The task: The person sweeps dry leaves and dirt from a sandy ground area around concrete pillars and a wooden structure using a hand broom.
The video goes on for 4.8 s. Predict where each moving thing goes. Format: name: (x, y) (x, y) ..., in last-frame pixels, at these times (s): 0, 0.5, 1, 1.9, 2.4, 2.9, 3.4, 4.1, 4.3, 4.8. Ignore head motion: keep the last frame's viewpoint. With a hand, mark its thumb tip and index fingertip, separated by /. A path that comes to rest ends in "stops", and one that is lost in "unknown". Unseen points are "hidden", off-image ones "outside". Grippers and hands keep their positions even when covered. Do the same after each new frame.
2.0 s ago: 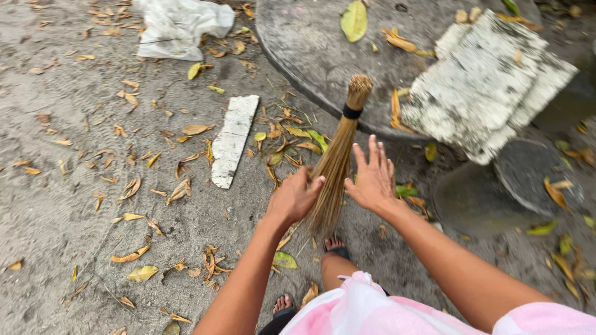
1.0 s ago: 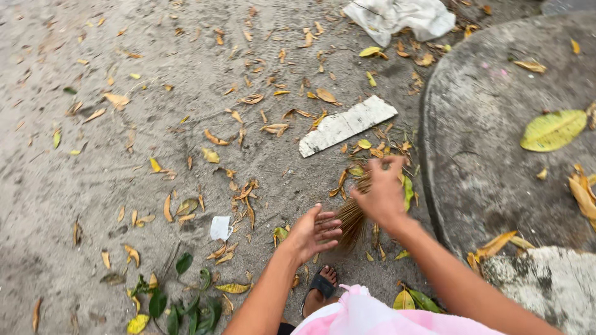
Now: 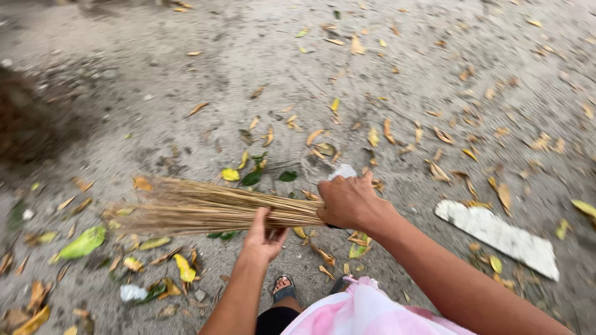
stick hand broom with black band: (240, 208) (222, 225) (240, 301) outside outside outside outside outside outside outside
left hand: (266, 207)/(272, 214) (277, 248)/(271, 243) (277, 314)/(288, 295) outside outside outside outside outside outside outside
right hand: (317, 209)/(330, 199) (254, 206)/(258, 209) (267, 276)/(278, 279) outside outside outside outside outside outside outside

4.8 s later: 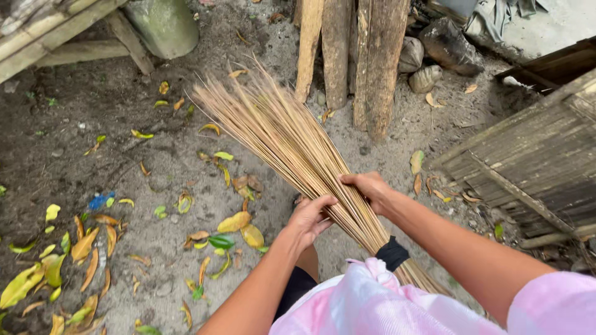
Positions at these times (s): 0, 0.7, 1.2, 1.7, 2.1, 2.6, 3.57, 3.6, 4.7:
stick hand broom with black band: (317, 172) (273, 48) (280, 20) outside (275, 0) outside outside outside outside
left hand: (333, 201)/(332, 195) (283, 64)/(285, 71) (277, 37)/(276, 46) (284, 16)/(286, 19) (281, 27)/(294, 36) outside outside outside outside
right hand: (342, 177)/(340, 185) (321, 63)/(317, 70) outside/(316, 2) outside outside outside outside outside outside

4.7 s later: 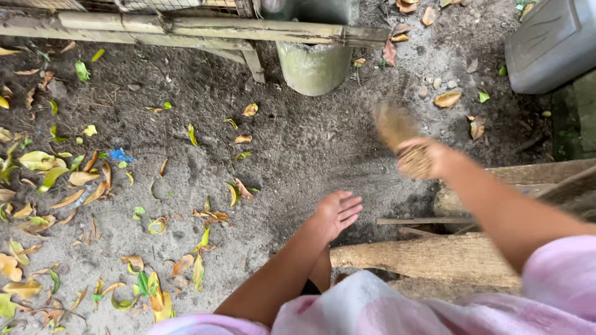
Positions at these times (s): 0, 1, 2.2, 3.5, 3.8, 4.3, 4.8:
stick hand broom with black band: (406, 144) (324, 163) (265, 198) outside (319, 320) outside outside
left hand: (344, 193)/(351, 194) (285, 179)/(298, 187) (286, 197)/(310, 202) outside outside outside outside
right hand: (402, 145)/(399, 154) (323, 172)/(323, 177) (296, 222)/(299, 224) outside (310, 316)/(306, 320) outside outside

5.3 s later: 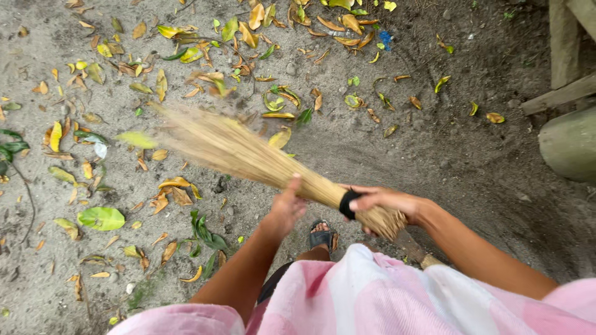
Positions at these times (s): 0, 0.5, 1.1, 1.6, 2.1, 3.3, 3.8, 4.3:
stick hand broom with black band: (284, 173) (314, 146) (376, 75) (366, 56) (364, 8) (542, 37) (536, 0) (531, 31)
left hand: (295, 179)/(294, 194) (355, 175)/(345, 166) (403, 117)/(400, 121) (380, 67)/(371, 79) outside/(347, 17) (456, 6)/(461, 16) outside/(510, 18) (511, 9)/(506, 25)
right hand: (353, 207)/(341, 194) (351, 156)/(354, 160) (432, 96)/(418, 116) (396, 63)/(388, 87) (396, 29)/(388, 47) (532, 42)/(528, 55) (542, 17)/(537, 30) (533, 43)/(528, 55)

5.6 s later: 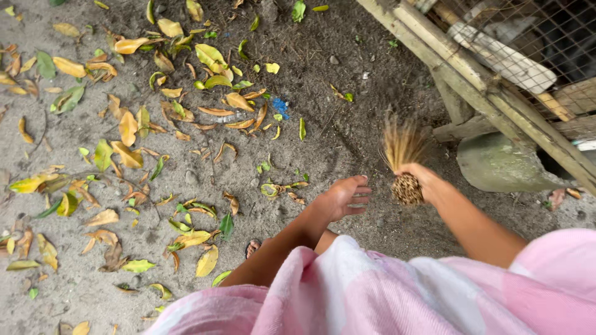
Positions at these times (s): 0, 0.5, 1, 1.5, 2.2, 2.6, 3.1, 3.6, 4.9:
stick hand broom with black band: (404, 163) (350, 172) (255, 222) (312, 267) (225, 293) (169, 284) (319, 210) (401, 156) (362, 107)
left hand: (364, 177)/(368, 183) (364, 183)/(376, 202) (247, 227)/(259, 242) (236, 283)/(259, 284) (217, 282)/(239, 290) (182, 270)/(208, 285) (285, 211)/(302, 217) (346, 153)/(360, 160) (327, 128)/(339, 136)
right hand: (393, 173)/(393, 176) (361, 197)/(357, 205) (255, 220)/(255, 228) (306, 269)/(308, 273) (226, 308)/(231, 317) (170, 300)/(175, 309) (323, 209)/(320, 217) (407, 155)/(402, 168) (363, 114)/(365, 121)

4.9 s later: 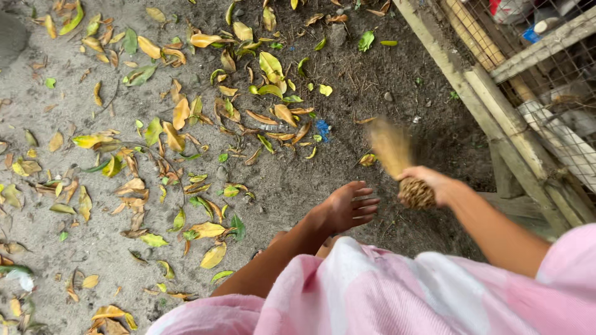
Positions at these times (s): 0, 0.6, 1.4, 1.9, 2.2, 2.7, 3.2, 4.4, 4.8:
stick hand broom with black band: (402, 166) (402, 173) (360, 173) (318, 139) (272, 141) (103, 180) (141, 122) (375, 49) (237, 59)
left hand: (362, 182)/(371, 190) (397, 174)/(406, 190) (330, 189)/(341, 203) (259, 167)/(278, 172) (185, 172)/(204, 173) (111, 181)/(138, 183) (140, 136)/(150, 136) (262, 83)/(272, 84) (251, 83)/(270, 97)
right hand: (402, 174)/(402, 180) (401, 176)/(396, 187) (361, 174)/(362, 184) (327, 152)/(330, 159) (268, 133)/(267, 145) (172, 196)/(170, 165) (192, 111)/(200, 119) (362, 45)/(360, 56) (261, 55)/(265, 71)

